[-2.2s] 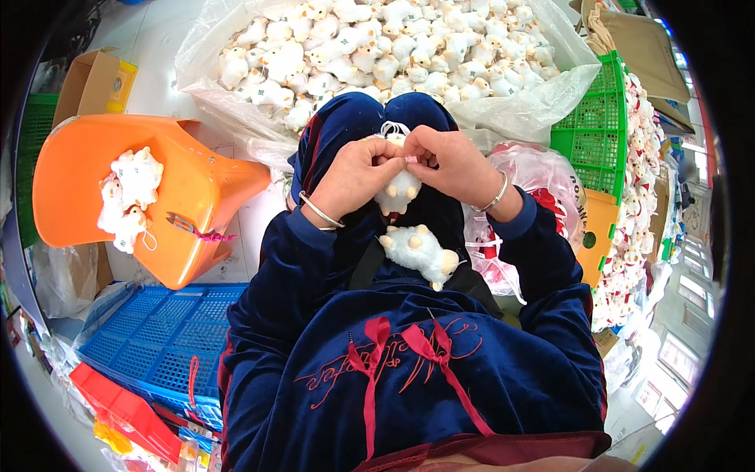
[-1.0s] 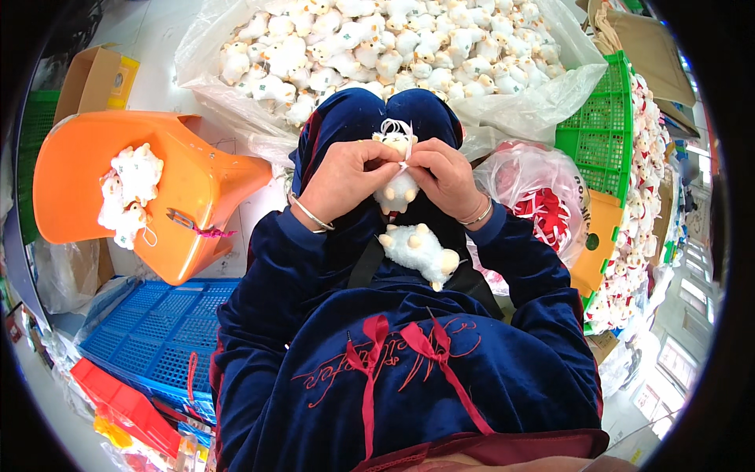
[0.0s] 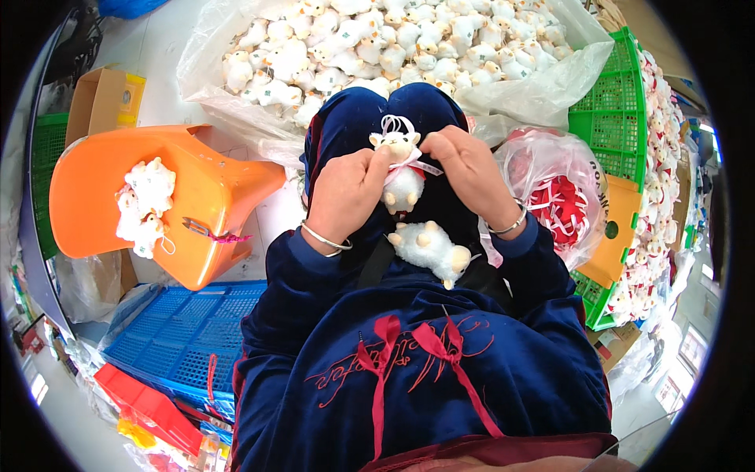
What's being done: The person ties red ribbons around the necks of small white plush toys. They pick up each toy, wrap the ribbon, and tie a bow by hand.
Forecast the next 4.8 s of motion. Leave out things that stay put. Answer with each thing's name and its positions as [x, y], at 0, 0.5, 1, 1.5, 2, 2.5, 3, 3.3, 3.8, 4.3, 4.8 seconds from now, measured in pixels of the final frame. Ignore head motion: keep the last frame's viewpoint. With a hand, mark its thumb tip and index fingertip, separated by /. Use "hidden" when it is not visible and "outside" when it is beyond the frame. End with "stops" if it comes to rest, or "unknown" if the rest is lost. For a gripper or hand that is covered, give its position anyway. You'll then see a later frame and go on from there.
red band with white ribbon ties: [405, 166] [399, 165] [400, 164] [391, 172] stops
left hand: [383, 151]/[380, 170] [383, 162]/[385, 163] [388, 167]/[383, 165] [358, 174]/[357, 164] [382, 187]/[382, 191] [380, 168]/[378, 181] [375, 172]/[380, 180] [384, 180]/[383, 183] stops
right hand: [433, 140]/[430, 148] [417, 157]/[421, 157] [411, 160]/[418, 164] [405, 160]/[410, 167] [404, 161]/[407, 168] [407, 165]/[410, 172] [420, 165]/[409, 168] [413, 171]/[404, 167] [410, 167]/[407, 169] [408, 169]/[412, 172] [412, 170]/[412, 172]

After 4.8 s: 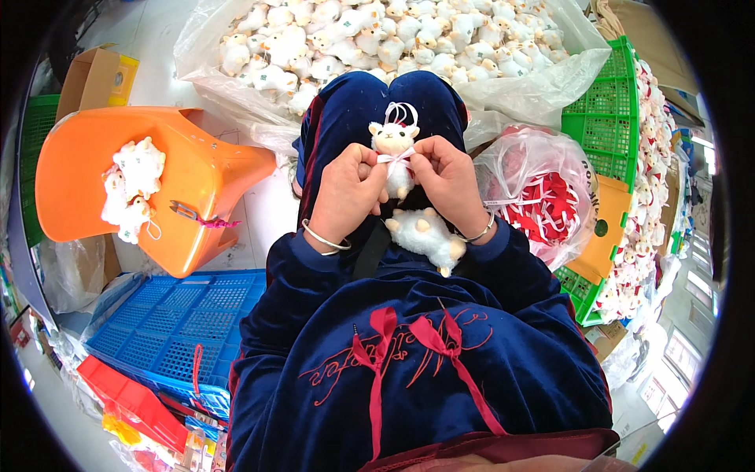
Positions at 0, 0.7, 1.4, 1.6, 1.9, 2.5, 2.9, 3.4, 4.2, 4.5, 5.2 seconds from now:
small white plush sheep: [395, 158] [394, 159] [399, 157] [403, 158] [412, 161] [406, 155] [413, 157] [432, 137] [480, 147] [692, 187] hidden
small white plush sheep: [425, 237] [425, 237] [425, 237] [425, 237] [425, 237] [425, 237] [425, 237] [425, 237] [425, 237] [425, 237] [409, 238]
red band with white ribbon ties: [395, 158] [394, 161] [402, 156] [408, 160] [405, 164] [400, 166] [417, 155] [437, 136] [480, 128] hidden hidden
left hand: [385, 164]/[380, 169] [387, 159]/[380, 174] [401, 187]/[379, 150] [419, 192]/[390, 156] [420, 185]/[399, 148] [417, 174]/[406, 153] [412, 163]/[392, 143] [423, 181]/[407, 139] [414, 161]/[415, 139] [386, 148]/[394, 145] [357, 158]/[366, 158]
right hand: [411, 156]/[411, 159] [409, 151]/[413, 163] [427, 153]/[425, 156] [417, 177]/[424, 159] [427, 167]/[429, 158] [417, 166]/[418, 168] [422, 176]/[431, 137] [431, 173]/[451, 127] [495, 152]/[496, 127] [649, 195]/[642, 167] [427, 255]/[417, 219]

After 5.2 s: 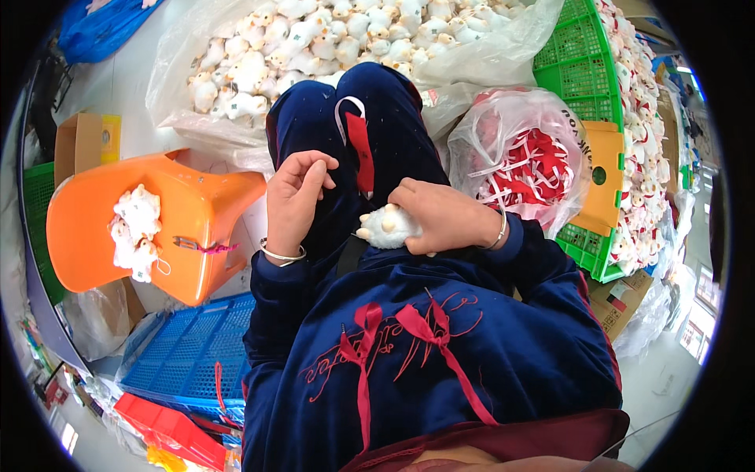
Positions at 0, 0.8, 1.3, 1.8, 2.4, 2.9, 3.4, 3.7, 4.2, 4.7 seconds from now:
small white plush sheep: [389, 227] [350, 192] [301, 186] [356, 231] [376, 192] [370, 160] [346, 159] stops
red band with white ribbon ties: [360, 146] [358, 131] [357, 161] [404, 194] [397, 160] [383, 157] [371, 154] [370, 158] [336, 174] [335, 175]
left hand: [318, 162]/[328, 160] [353, 205]/[348, 166] [288, 181]/[297, 158] [350, 254]/[356, 157] [370, 191]/[364, 156] [382, 161]/[364, 139] [350, 162]/[331, 158] [344, 174]/[331, 178] [352, 172]/[335, 174] [352, 172]/[338, 172]
right hand: [411, 239]/[394, 206] [382, 149]/[371, 145] [369, 156]/[374, 149] [372, 183]/[375, 185] [395, 169]/[396, 165] [397, 154]/[393, 155] [363, 173]/[369, 152] [363, 176]/[374, 155] [373, 170]/[382, 149] [374, 164]/[373, 157]

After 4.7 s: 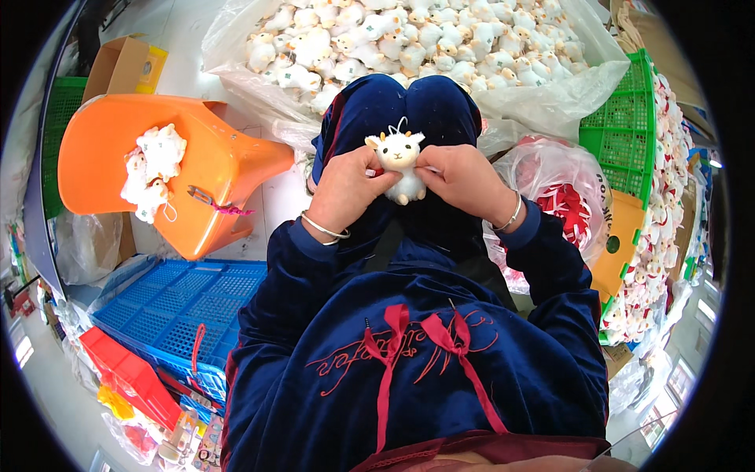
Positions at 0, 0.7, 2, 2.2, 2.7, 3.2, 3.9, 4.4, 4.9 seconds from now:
red band with white ribbon ties: [377, 172] [394, 158] [414, 155] [412, 155] [396, 160] [376, 175] [410, 159] [398, 156] [387, 148]
left hand: [396, 175]/[381, 171] [400, 162]/[404, 159] [404, 169]/[400, 165] [405, 174]/[404, 169] [396, 160]/[394, 155] [401, 165]/[400, 158] [395, 174]/[393, 168] [386, 165]/[385, 159] [397, 172]/[404, 166]
right hand: [420, 173]/[420, 166] [410, 177]/[407, 168] [430, 141]/[426, 146] [426, 131]/[422, 138] [413, 168]/[414, 163] [403, 157]/[402, 149] [448, 112]/[442, 134] [413, 157]/[427, 151] [401, 167]/[404, 156]

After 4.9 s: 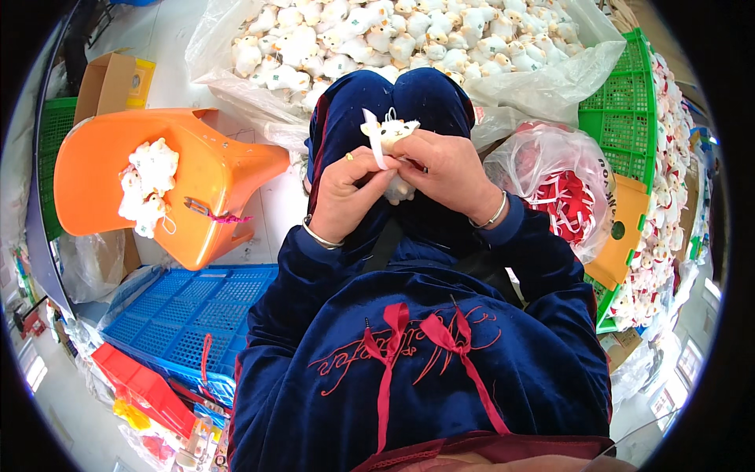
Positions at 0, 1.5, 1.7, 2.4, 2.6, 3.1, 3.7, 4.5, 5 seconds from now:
small white plush sheep: [395, 153] [399, 150] [400, 151] [406, 151] [408, 151] [406, 149] [403, 150] [414, 157] [410, 155]
red band with white ribbon ties: [377, 147] [402, 147] [403, 148] [422, 154] [422, 154] [411, 161] [407, 161] [423, 169] [422, 161]
left hand: [389, 172]/[397, 165] [402, 155]/[400, 148] [404, 156]/[405, 143] [410, 155]/[415, 148] [410, 154]/[415, 147] [410, 149]/[412, 147] [407, 150]/[411, 148] [423, 168]/[424, 165] [422, 166]/[426, 162]
right hand: [394, 166]/[396, 155] [409, 145]/[415, 145] [411, 149]/[413, 148] [434, 146]/[440, 166] [425, 153]/[434, 170] [424, 147]/[424, 161] [416, 149]/[412, 150] [425, 149]/[430, 151] [426, 153]/[426, 147]

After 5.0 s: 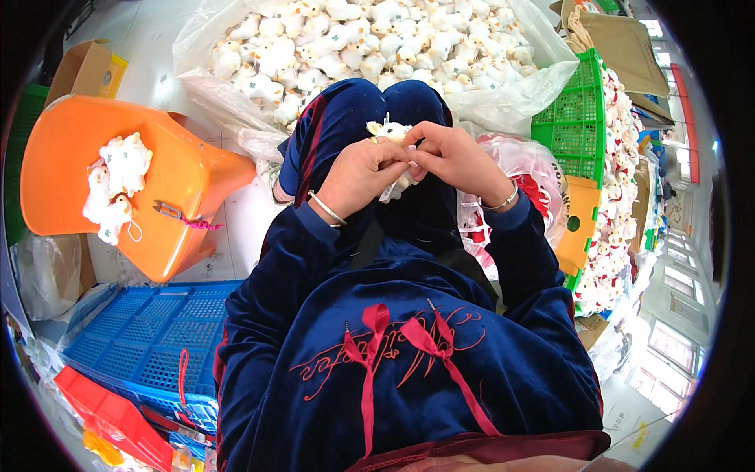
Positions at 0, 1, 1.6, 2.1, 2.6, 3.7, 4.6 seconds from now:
left hand: [407, 167]/[408, 164] [399, 156]/[399, 159] [396, 159]/[393, 161] [392, 159]/[393, 160] [391, 163]/[391, 159] [391, 161]/[392, 158] [372, 164]/[370, 168]
right hand: [410, 155]/[409, 150] [411, 162]/[412, 160] [408, 163]/[410, 156] [402, 166]/[406, 158] [400, 167]/[402, 157] [402, 165]/[404, 156] [428, 160]/[422, 150]

